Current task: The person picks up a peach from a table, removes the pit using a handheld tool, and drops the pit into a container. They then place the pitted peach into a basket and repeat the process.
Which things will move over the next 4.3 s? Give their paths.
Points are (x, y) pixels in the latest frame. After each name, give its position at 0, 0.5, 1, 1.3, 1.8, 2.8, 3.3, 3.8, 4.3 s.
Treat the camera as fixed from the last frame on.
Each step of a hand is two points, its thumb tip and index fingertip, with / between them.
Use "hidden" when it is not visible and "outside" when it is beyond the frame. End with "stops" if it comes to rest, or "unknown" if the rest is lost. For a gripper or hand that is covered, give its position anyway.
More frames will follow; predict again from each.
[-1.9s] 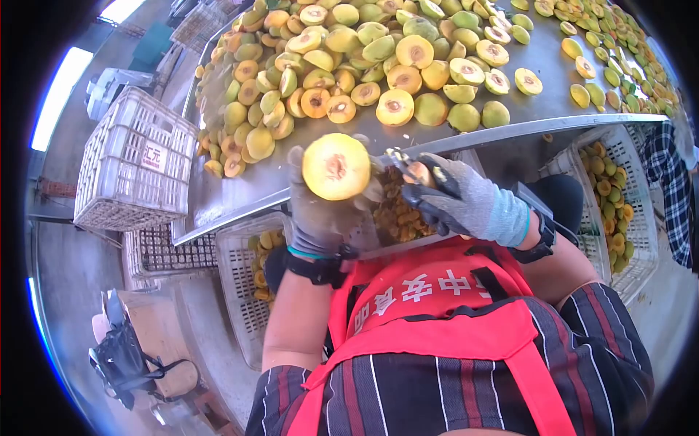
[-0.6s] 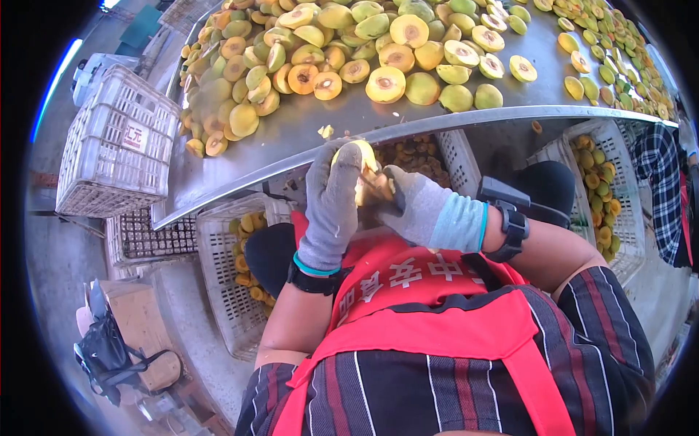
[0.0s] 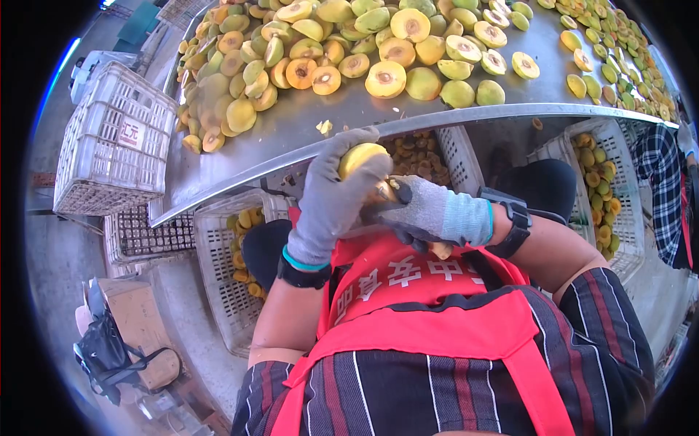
wooden-handled pitting tool: (402, 209) (399, 217) (401, 216) (403, 212) (401, 213) (442, 198) (438, 179) (399, 177) (385, 198)
yellow peach half: (363, 161) (363, 155) (371, 161) (383, 162) (366, 152) hidden hidden hidden hidden
yellow peach half: (386, 80) (386, 80) (386, 80) (386, 80) (386, 80) (394, 75) (388, 165) (349, 177) (351, 172)
peach pit with flesh: hidden hidden hidden (375, 175) (374, 172) (426, 186) (427, 126) hidden hidden
left hand: (378, 155)/(381, 144) (368, 136)/(367, 125) (344, 139)/(370, 125) (364, 138)/(382, 131) (337, 129)/(365, 120) (407, 97)/(389, 63) (378, 184)/(383, 141) (321, 169)/(353, 143) (347, 163)/(352, 141)
right hand: (369, 217)/(385, 226) (359, 213)/(379, 230) (367, 204)/(382, 225) (371, 219)/(394, 232) (375, 217)/(392, 233) (428, 179)/(441, 212) (414, 150)/(414, 175) (381, 194)/(395, 191) (366, 214)/(377, 219)

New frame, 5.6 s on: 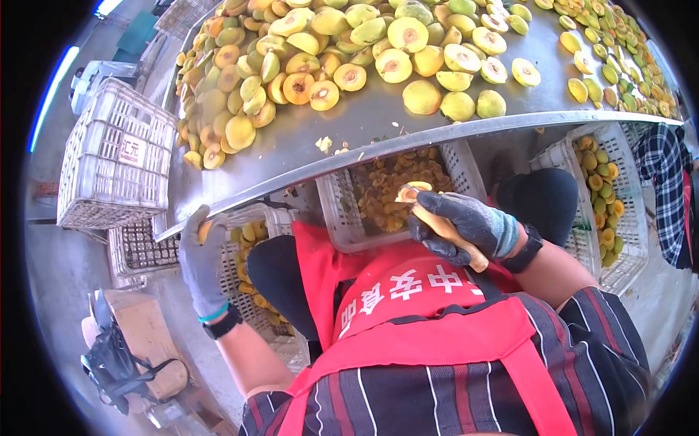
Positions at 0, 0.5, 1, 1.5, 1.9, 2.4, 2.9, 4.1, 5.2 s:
wooden-handled pitting tool: (440, 226) (446, 229) (407, 229) (403, 219) (379, 216) (394, 243) (401, 245) (443, 232) (391, 179)
yellow peach half: (323, 95) (330, 103) (349, 198) (349, 210) (351, 213) (358, 216) (367, 205) hidden hidden
yellow peach half: (349, 76) (349, 76) (349, 76) (349, 76) (349, 76) (349, 76) (349, 76) (354, 76) (356, 180)
peach pit with flesh: (413, 192) (418, 192) (387, 183) hidden hidden hidden hidden hidden hidden
left hand: (218, 213)/(211, 200) (338, 114)/(331, 94) (334, 201)/(346, 155) (322, 200)/(350, 170) (333, 196)/(357, 175) (353, 194)/(374, 181) (352, 182)/(376, 169) (362, 92)/(350, 63) (321, 159)/(365, 152)
right hand: (421, 198)/(421, 240) (425, 220)/(417, 239) (383, 199)/(383, 235) (371, 213)/(385, 235) (364, 233)/(370, 228) (354, 240)/(368, 244) (362, 226)/(377, 256) (427, 227)/(419, 253) (386, 205)/(389, 177)

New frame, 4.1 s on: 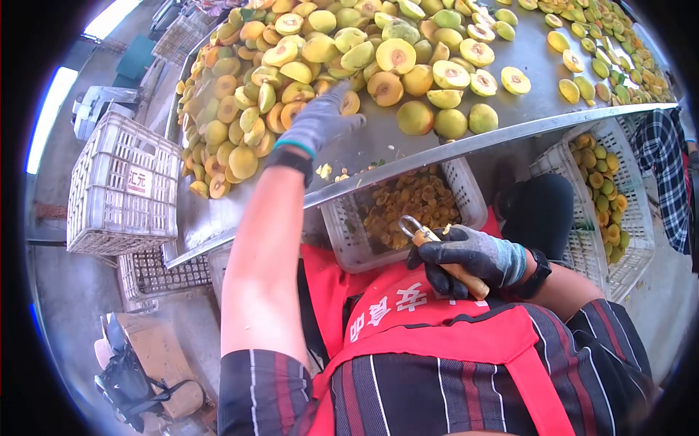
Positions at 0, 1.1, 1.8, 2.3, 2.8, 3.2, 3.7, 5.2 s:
wooden-handled pitting tool: (439, 253) (386, 207) (385, 242) (402, 257) (435, 230) (437, 227) (419, 199) (378, 227)
yellow peach half: (347, 102) (352, 214) (371, 228) (360, 205) (247, 281) hidden hidden hidden
yellow peach half: (293, 113) (293, 113) (293, 113) (293, 113) (293, 113) (305, 121) (382, 185) (355, 204)
left hand: (355, 119)/(343, 91) (319, 193)/(361, 182) (371, 198)/(388, 204) (331, 182)/(379, 176) (250, 241)/(238, 229) (316, 138)/(302, 112) (372, 207)/(359, 148) (335, 198)/(350, 184)
right hand: (423, 249)/(418, 273) (383, 231)/(385, 204) (383, 267)/(387, 252) (383, 248)/(383, 270) (420, 232)/(423, 251) (419, 229)/(423, 246) (396, 169)/(388, 190) (370, 254)/(374, 232)

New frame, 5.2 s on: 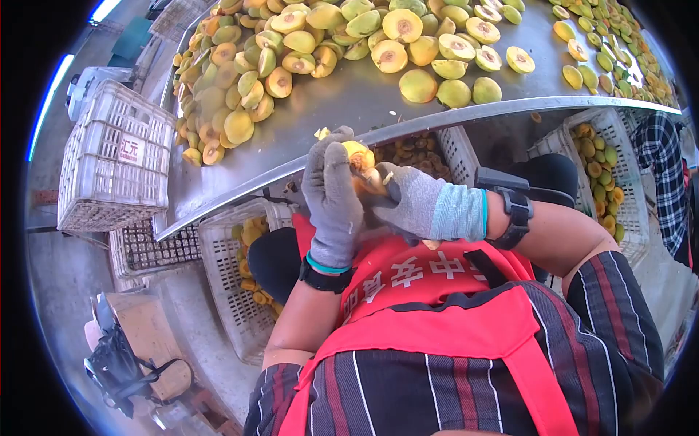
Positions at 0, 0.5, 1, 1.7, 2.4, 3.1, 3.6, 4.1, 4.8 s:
wooden-handled pitting tool: (379, 185) (375, 184) (379, 196) (381, 191) (374, 186) (372, 211) (385, 181) (384, 196) (406, 210)
yellow peach half: (356, 159) (354, 170) (359, 172) (367, 176) (354, 166) (349, 175) (340, 166) (364, 164) (373, 174)
left hand: (337, 150)/(352, 139) (322, 151)/(347, 142) (334, 155)/(352, 148) (354, 149)/(368, 155) (320, 145)/(345, 136) (319, 153)/(351, 149) (305, 157)/(325, 134) (336, 144)/(352, 132) (359, 151)/(373, 133)
right hand: (370, 213)/(375, 192) (374, 207)/(377, 179) (371, 224)/(378, 218) (380, 205)/(387, 200) (361, 210)/(370, 193) (362, 229)/(367, 214) (375, 210)/(382, 197) (366, 213)/(370, 215) (379, 216)/(399, 236)

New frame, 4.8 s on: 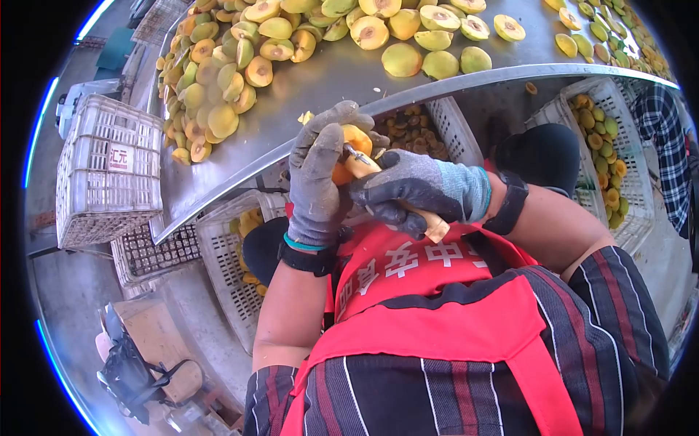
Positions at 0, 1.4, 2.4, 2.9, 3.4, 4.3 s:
wooden-handled pitting tool: (391, 190) (388, 191) (387, 190) (447, 26) outside (254, 12)
yellow peach half: (351, 153) (366, 145) (270, 170) hidden hidden hidden
pile of peach halves: (306, 20) (306, 20) (306, 20) (306, 20) (306, 21) (274, 51)
left hand: (334, 129)/(349, 110) (360, 118)/(366, 116) (219, 167)/(254, 142) (178, 132)/(174, 130) (194, 71)/(188, 73) (213, 90)/(203, 74)
right hand: (362, 197)/(385, 219) (364, 204)/(371, 213) (361, 181)/(383, 198) (421, 21)/(421, 23) outside (245, 25)/(244, 25)

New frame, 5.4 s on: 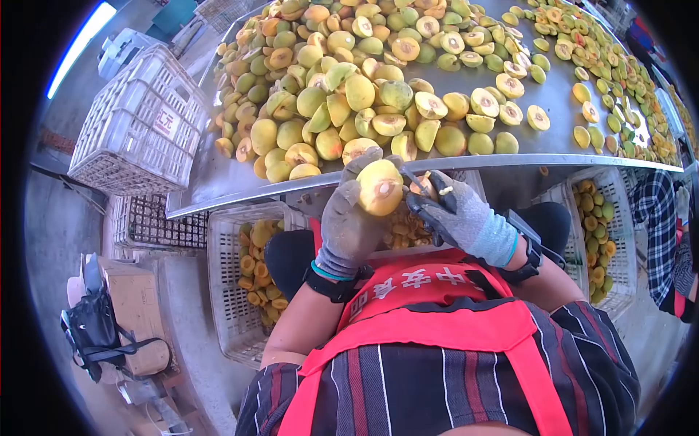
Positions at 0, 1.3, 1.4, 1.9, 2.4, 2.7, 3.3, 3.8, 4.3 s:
wooden-handled pitting tool: (425, 187) (396, 228) (396, 223) (389, 253) (456, 228) (439, 230) (417, 180) (399, 192) (395, 213)
yellow peach half: (305, 172) (305, 172) (305, 172) (305, 172) (305, 172) (305, 169) (378, 173) (371, 188) (379, 189)
left hand: (345, 175)/(380, 153) (370, 179)/(382, 158) (371, 179)/(385, 162) (346, 160)/(379, 149) (256, 195)/(243, 187) (309, 170)/(301, 157) (340, 156)/(363, 152) (343, 165)/(370, 158) (365, 168)/(384, 165)
right hand: (413, 207)/(414, 188) (379, 238)/(377, 230) (387, 242)/(385, 239) (385, 254)/(394, 267) (441, 217)/(442, 230) (420, 226)/(430, 237) (391, 178)/(395, 177) (392, 212)/(401, 189) (384, 232)/(387, 215)

